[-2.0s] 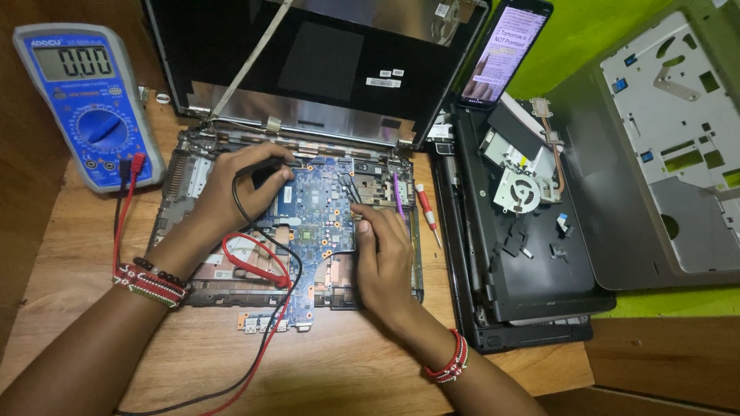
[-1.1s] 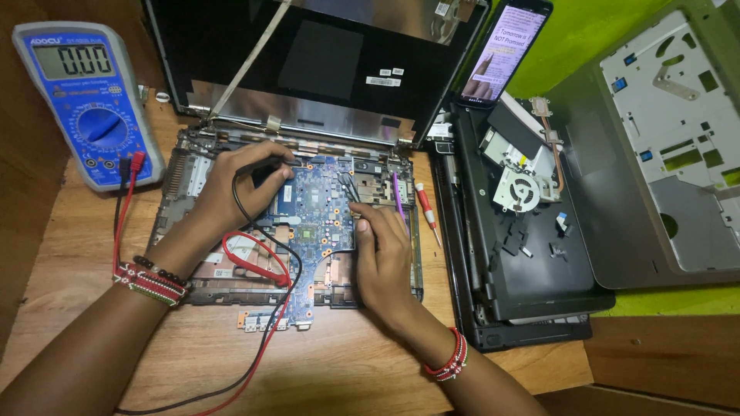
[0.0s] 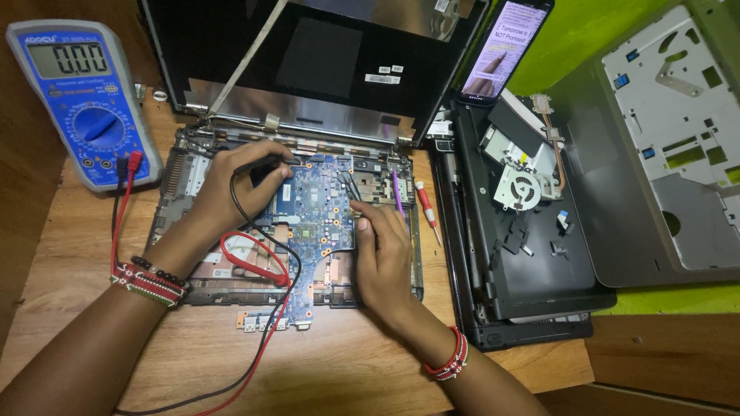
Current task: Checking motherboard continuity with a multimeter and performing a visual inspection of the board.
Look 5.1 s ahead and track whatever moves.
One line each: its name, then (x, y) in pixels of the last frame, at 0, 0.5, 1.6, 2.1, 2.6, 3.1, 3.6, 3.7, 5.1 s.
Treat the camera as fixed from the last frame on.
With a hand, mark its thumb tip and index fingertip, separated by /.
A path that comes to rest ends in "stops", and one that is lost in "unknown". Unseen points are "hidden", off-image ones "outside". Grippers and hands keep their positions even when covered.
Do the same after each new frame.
right hand: (368, 222)/(349, 206) (369, 221)/(349, 206) (368, 222)/(350, 205) (367, 221)/(349, 206) (368, 222)/(350, 206) (366, 221)/(348, 207) (365, 222)/(349, 206) (365, 221)/(350, 205) (384, 225)/(367, 220)

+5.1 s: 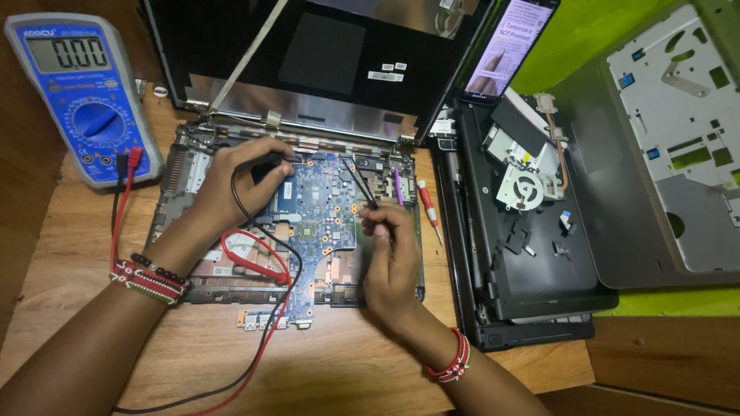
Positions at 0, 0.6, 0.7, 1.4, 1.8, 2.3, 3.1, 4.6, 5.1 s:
black tweezers: (368, 195) (371, 194) (369, 194) (363, 197) (359, 197) (362, 196) (357, 203) (351, 206) (346, 207)
right hand: (385, 226)/(368, 220) (386, 218)/(368, 197) (377, 218)/(362, 198) (369, 218)/(353, 205) (366, 220)/(349, 205) (366, 219)/(352, 201) (367, 218)/(348, 213) (358, 224)/(341, 222) (346, 229)/(333, 217)

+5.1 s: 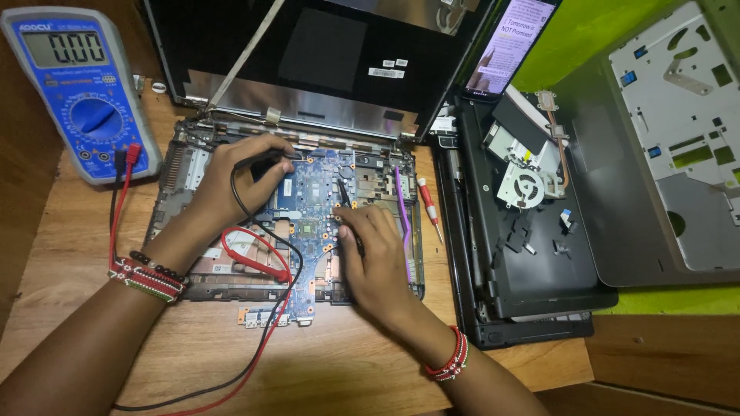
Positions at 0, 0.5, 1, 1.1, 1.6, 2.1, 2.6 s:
black tweezers: (347, 205) (347, 205) (348, 205) (348, 205) (347, 206) (375, 198) (373, 202)
right hand: (347, 226)/(334, 215) (348, 226)/(333, 213) (348, 227)/(332, 214) (348, 226)/(332, 214) (349, 228)/(333, 217) (374, 215)/(363, 204) (366, 218)/(361, 196)

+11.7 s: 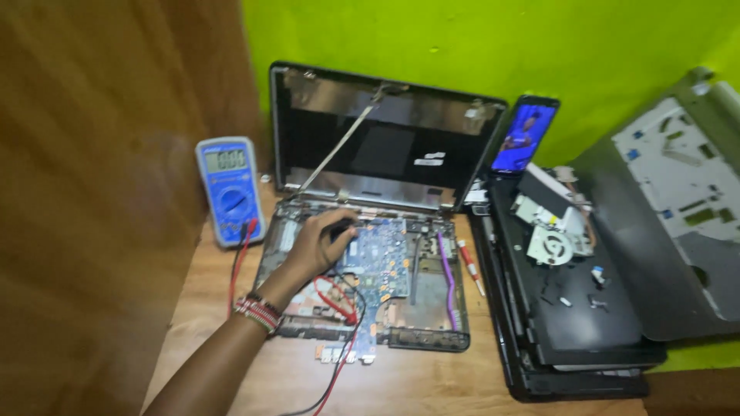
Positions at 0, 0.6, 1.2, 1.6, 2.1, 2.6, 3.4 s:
black tweezers: hidden hidden (415, 276) (424, 269) (410, 249) (445, 240) (425, 255)
right hand: outside/(690, 383) (426, 251)/(417, 242) (426, 261)/(413, 260) (440, 248)/(429, 252) (427, 248)/(435, 238) (441, 242)/(430, 243) (409, 254)/(403, 247)

